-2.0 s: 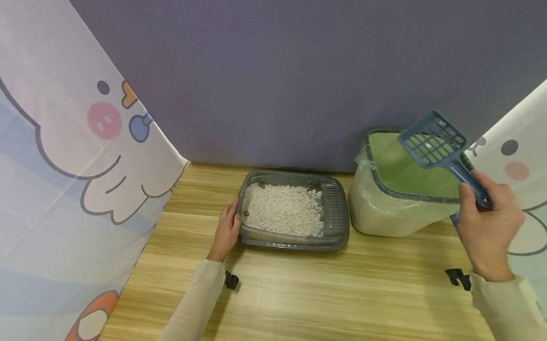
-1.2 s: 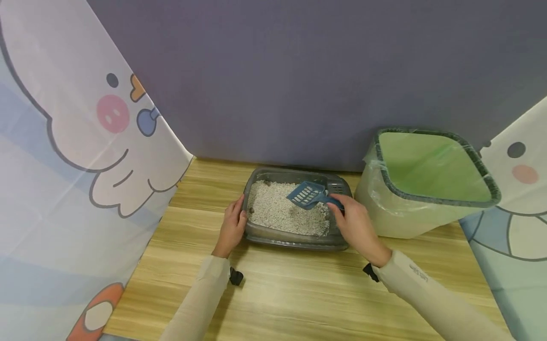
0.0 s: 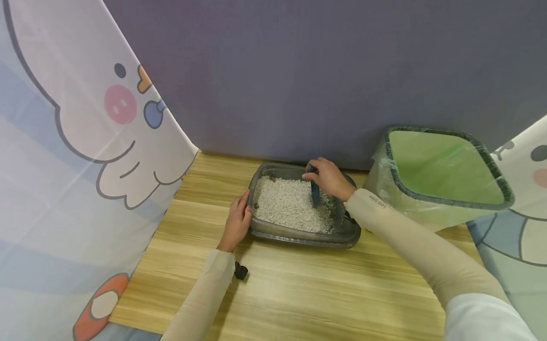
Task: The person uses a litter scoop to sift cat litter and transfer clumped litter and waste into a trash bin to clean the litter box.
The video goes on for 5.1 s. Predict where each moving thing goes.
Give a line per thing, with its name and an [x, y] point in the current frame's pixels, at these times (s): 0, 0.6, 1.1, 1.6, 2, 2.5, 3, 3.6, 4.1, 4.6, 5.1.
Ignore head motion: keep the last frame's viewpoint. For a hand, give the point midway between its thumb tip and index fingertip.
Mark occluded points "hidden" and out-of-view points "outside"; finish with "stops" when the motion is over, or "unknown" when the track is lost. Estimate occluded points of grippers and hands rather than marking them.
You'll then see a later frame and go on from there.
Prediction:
blue slotted litter scoop: [315, 189] [307, 179] [313, 179] [318, 185] [321, 190] [318, 189] [307, 186] [298, 185] [292, 183] [282, 182] [279, 188]
right hand: [306, 177] [303, 180] [307, 175] [321, 175] [334, 192] [333, 188] [321, 184] [314, 179] [310, 177] [298, 180] [297, 193]

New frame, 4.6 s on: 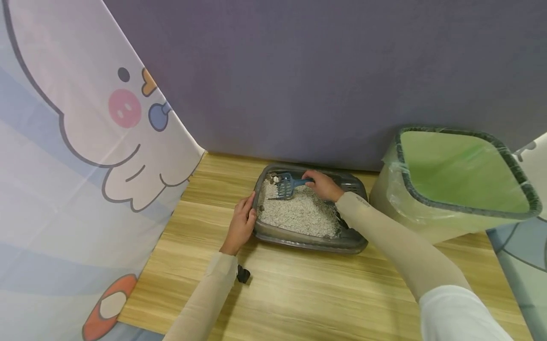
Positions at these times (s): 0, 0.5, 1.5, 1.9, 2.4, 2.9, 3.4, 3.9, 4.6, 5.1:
blue slotted litter scoop: [288, 185] [285, 190] [309, 186] [309, 189] [314, 195] [319, 200] [336, 181] [456, 140] [505, 150] [360, 209]
white and brown litter clumps: hidden hidden [296, 177] [301, 189] [312, 197] [314, 201] [328, 181] [443, 137] hidden hidden
right hand: [305, 182] [303, 196] [335, 201] [337, 208] [342, 206] [346, 212] [374, 200] [499, 168] [546, 188] [397, 234]

